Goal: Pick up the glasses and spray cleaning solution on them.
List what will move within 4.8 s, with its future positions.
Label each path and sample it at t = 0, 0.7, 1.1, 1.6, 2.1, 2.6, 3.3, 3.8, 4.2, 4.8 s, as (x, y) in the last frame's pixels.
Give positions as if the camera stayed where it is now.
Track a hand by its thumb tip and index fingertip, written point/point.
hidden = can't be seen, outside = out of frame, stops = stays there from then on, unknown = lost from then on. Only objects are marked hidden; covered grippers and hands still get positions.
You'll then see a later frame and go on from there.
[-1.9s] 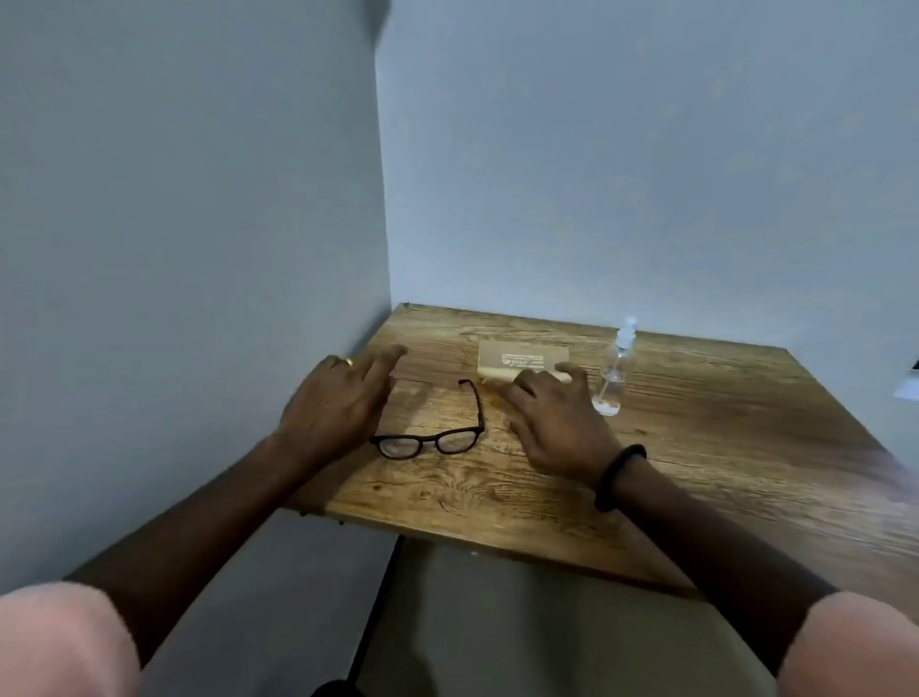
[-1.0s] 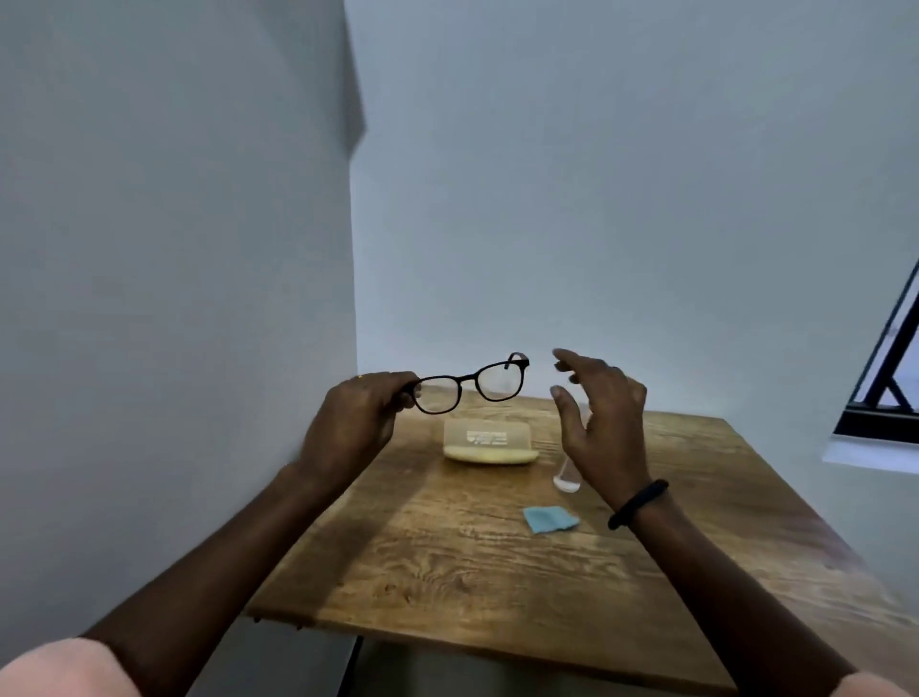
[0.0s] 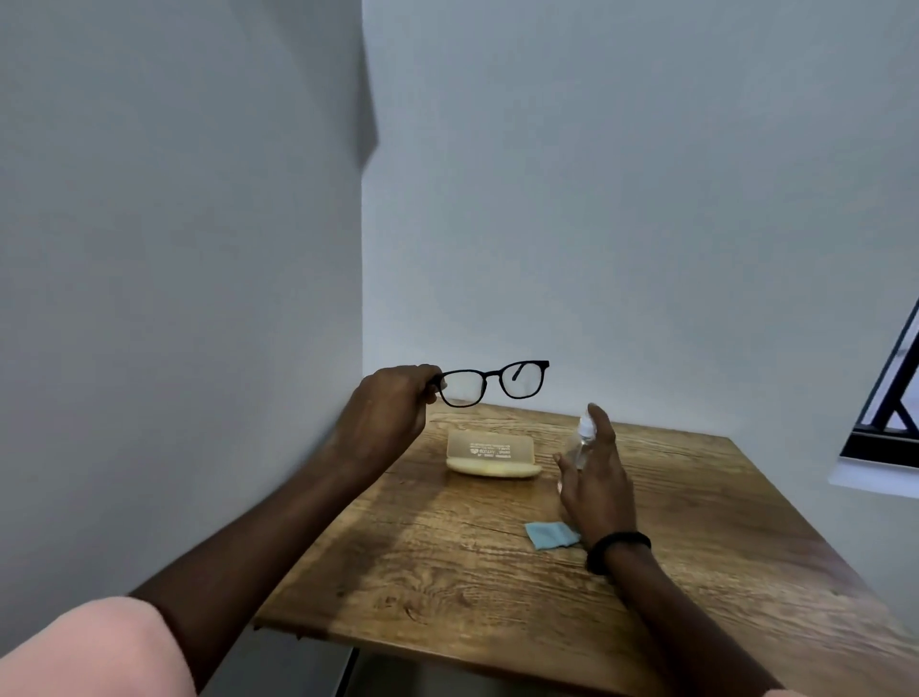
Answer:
black-framed glasses: (492, 377) (508, 366) (522, 370) (538, 375) (553, 383) (527, 402) (520, 414) (549, 375) (549, 396) (518, 399)
small clear spray bottle: (580, 454) (522, 443) (535, 444) (625, 432) (624, 433) (635, 445) (626, 449) (616, 453) stops
left hand: (420, 386)/(439, 383) (433, 381)/(453, 378) (445, 384)/(463, 383) (466, 383)/(483, 382) (482, 384)/(499, 383) (460, 403)/(476, 404) (453, 410)/(466, 412) (476, 416)/(469, 404) (493, 414)/(495, 399) (454, 408)/(461, 405)
right hand: (561, 459)/(591, 405) (508, 444)/(510, 385) (516, 444)/(516, 388) (591, 430)/(611, 373) (591, 428)/(604, 382) (609, 447)/(635, 410) (569, 424)/(560, 396) (554, 378)/(542, 375) (541, 401)/(533, 392) (559, 500)/(552, 500)

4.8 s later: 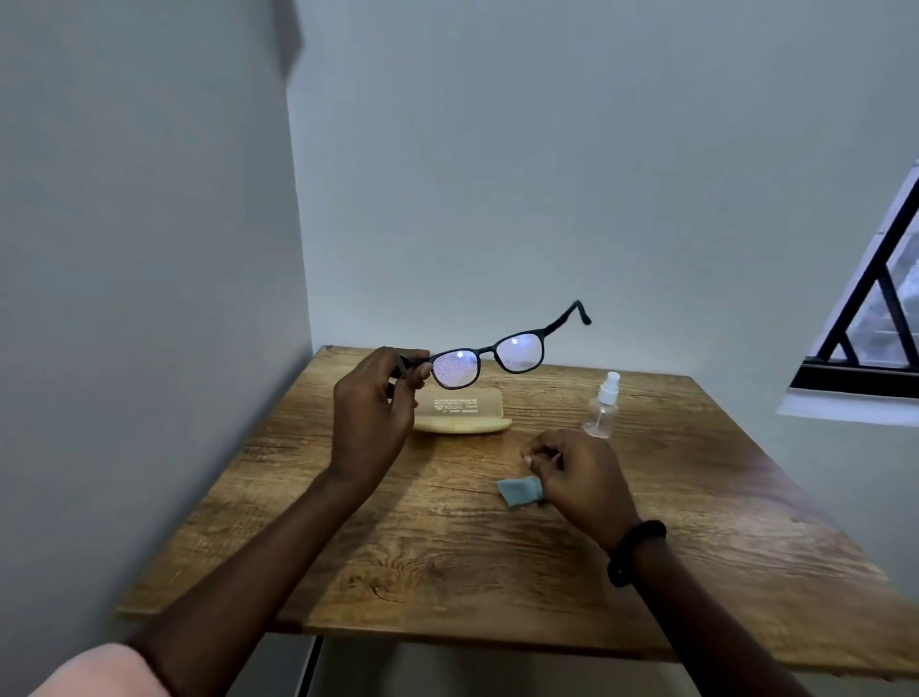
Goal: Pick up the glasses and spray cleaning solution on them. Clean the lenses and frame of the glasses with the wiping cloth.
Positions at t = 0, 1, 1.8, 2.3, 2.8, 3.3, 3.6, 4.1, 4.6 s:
black-framed glasses: (487, 352) (501, 362) (497, 345) (498, 346) (506, 347) (520, 351) (518, 335) (517, 347) (511, 346)
small clear spray bottle: (602, 414) (592, 416) (534, 409) (539, 439) (634, 439) (674, 458) (687, 447) (640, 459) (674, 481)
left hand: (413, 367)/(422, 363) (424, 369)/(436, 358) (424, 359)/(432, 347) (429, 362)/(435, 352) (438, 358)/(440, 348) (450, 364)/(453, 351) (447, 348)/(449, 337) (443, 357)/(444, 345) (439, 356)/(441, 345)
right hand: (532, 457)/(525, 457) (569, 432)/(597, 364) (511, 403)/(507, 341) (509, 409)/(499, 349) (565, 406)/(574, 346) (576, 405)/(587, 350) (593, 416)/(632, 352) (593, 437)/(607, 414) (531, 461)/(540, 472)

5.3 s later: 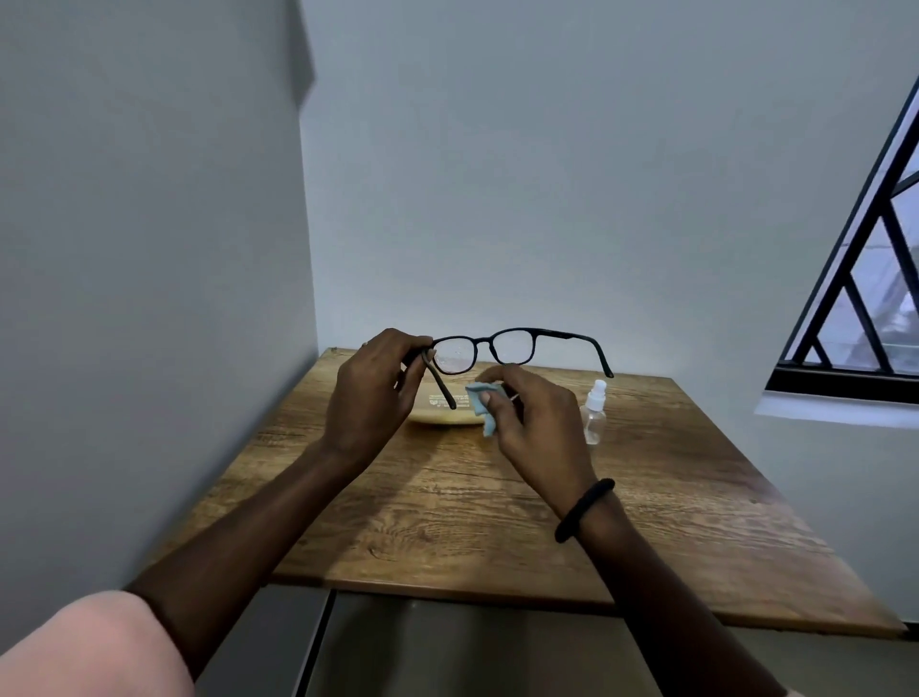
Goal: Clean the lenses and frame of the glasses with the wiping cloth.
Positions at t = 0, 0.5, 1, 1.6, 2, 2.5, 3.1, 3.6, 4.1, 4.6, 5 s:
black-framed glasses: (484, 342) (489, 342) (496, 348) (485, 356) (479, 358) (463, 332) (485, 340) (487, 347) (474, 341) (471, 344) (474, 333)
light blue wiping cloth: (484, 402) (491, 355) (463, 361) (456, 361) (467, 371) (460, 366) (512, 340) (522, 350) (496, 361) (487, 348) (475, 341)
left hand: (423, 353)/(425, 342) (434, 351)/(439, 341) (439, 359)/(447, 351) (433, 364)/(443, 356) (430, 372)/(437, 363) (407, 352)/(411, 346) (428, 354)/(427, 349) (426, 359)/(431, 352) (409, 349)/(416, 341) (409, 354)/(415, 347) (431, 353)/(423, 351)
right hand: (489, 389)/(481, 373) (499, 356)/(493, 344) (477, 362)/(471, 359) (468, 360)/(464, 362) (476, 369)/(480, 367) (474, 357)/(468, 353) (519, 336)/(523, 340) (529, 352)/(532, 351) (506, 359)/(501, 357) (497, 345)/(492, 343) (490, 338)/(490, 329)

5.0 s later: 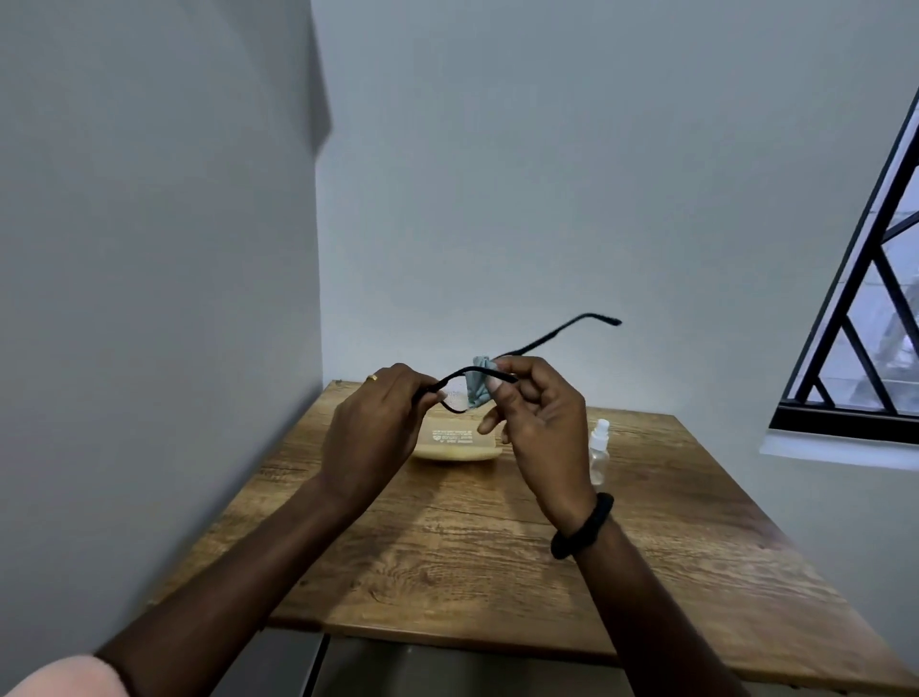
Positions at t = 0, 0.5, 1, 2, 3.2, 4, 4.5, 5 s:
black-framed glasses: (478, 372) (490, 383) (475, 381) (464, 368) (465, 385) (441, 401) (470, 388) (466, 363)
light blue wiping cloth: (480, 382) (454, 410) (461, 400) (480, 378) (526, 380) (501, 405) (553, 385) (520, 360)
left hand: (437, 391)/(429, 389) (427, 410)/(428, 410) (447, 412)/(436, 415) (444, 392)/(437, 392) (457, 407)/(445, 410) (416, 360)/(426, 360) (428, 365)/(429, 360) (442, 353)/(435, 347)
right hand: (494, 379)/(495, 370) (439, 422)/(448, 408) (453, 403)/(455, 395) (474, 392)/(486, 358) (516, 381)/(516, 372) (487, 417)/(481, 408) (540, 386)/(544, 376) (504, 364)/(507, 364)

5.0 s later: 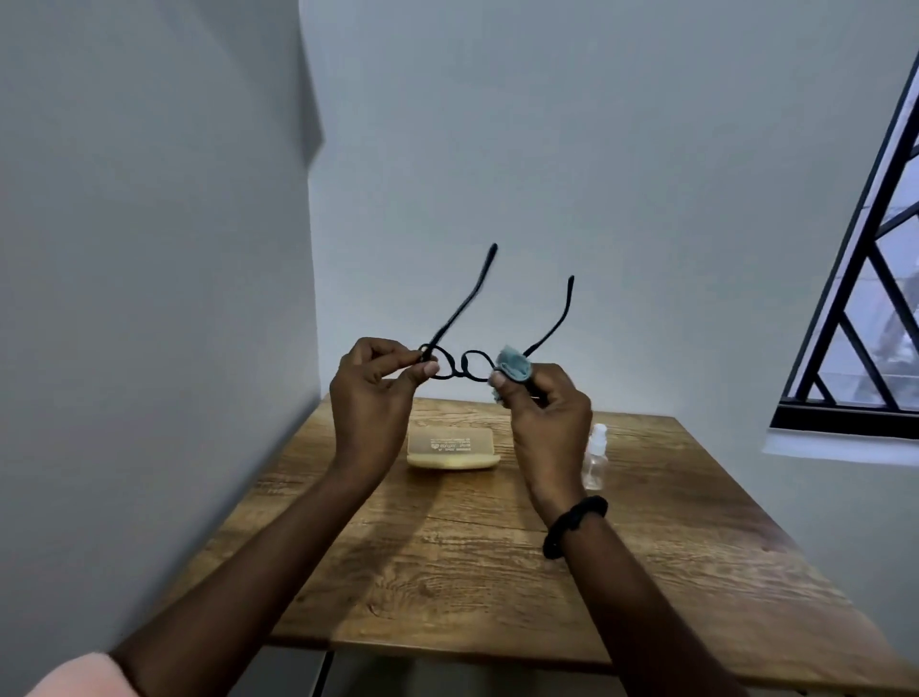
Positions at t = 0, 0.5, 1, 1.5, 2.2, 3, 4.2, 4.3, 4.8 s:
black-framed glasses: (459, 372) (473, 375) (451, 380) (450, 389) (452, 393) (472, 403) (456, 420) (456, 417) (458, 401)
light blue wiping cloth: (513, 368) (479, 373) (538, 342) (589, 309) (460, 396) (482, 403) (443, 404) (434, 404) (463, 416)
left hand: (435, 362)/(428, 356) (453, 389)/(454, 385) (434, 382)/(433, 378) (421, 377)/(421, 373) (411, 363)/(420, 373) (375, 406)/(416, 383) (402, 405)/(420, 390) (396, 404)/(418, 390) (387, 407)/(408, 386)
right hand: (497, 372)/(501, 372) (465, 376)/(463, 370) (528, 332)/(519, 327) (574, 307)/(573, 296) (490, 407)/(471, 392) (484, 406)/(476, 409) (459, 404)/(449, 392) (451, 410)/(441, 393) (486, 428)/(471, 405)

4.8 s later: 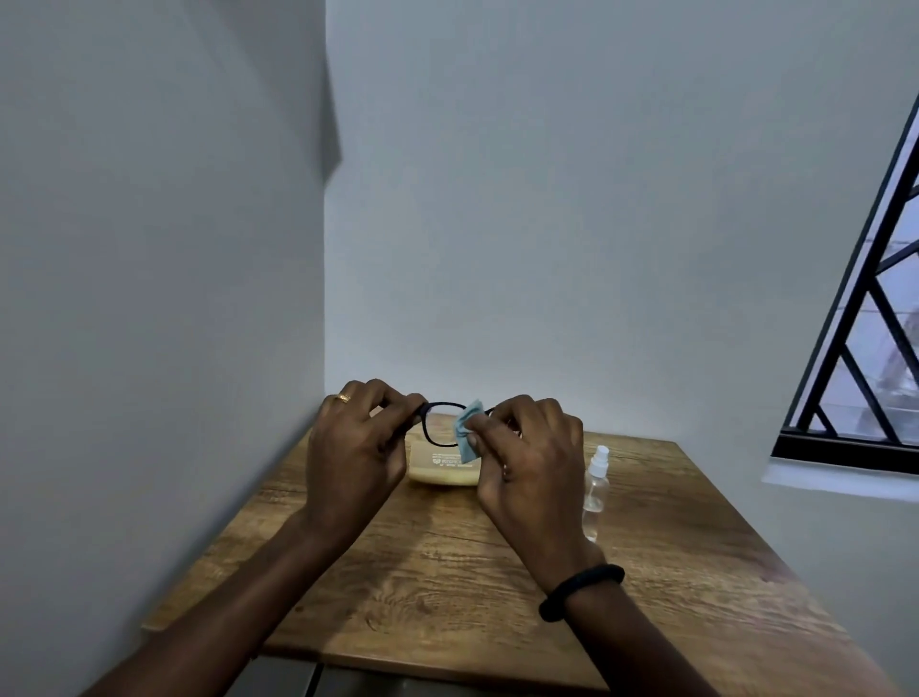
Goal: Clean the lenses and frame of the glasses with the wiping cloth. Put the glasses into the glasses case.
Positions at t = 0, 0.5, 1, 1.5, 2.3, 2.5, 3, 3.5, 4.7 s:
black-framed glasses: (464, 415) (459, 404) (451, 405) (445, 389) (453, 388) (459, 389) (455, 388) (462, 383) (478, 421)
light blue wiping cloth: (468, 431) (432, 425) (457, 410) (523, 400) (493, 421) (511, 401) (498, 426) (490, 396) (550, 551)
left hand: (395, 418)/(416, 399) (387, 417)/(411, 392) (396, 410)/(418, 388) (371, 390)/(383, 376) (379, 388)/(391, 377) (388, 386)/(401, 377) (383, 382)/(396, 373) (390, 379)/(401, 369) (407, 409)/(422, 398)
right hand: (491, 444)/(476, 420) (475, 448)/(437, 408) (499, 433)/(464, 393) (544, 406)/(534, 377) (526, 442)/(496, 409) (532, 413)/(514, 385) (531, 443)/(500, 411) (515, 413)/(494, 377) (561, 497)/(565, 463)

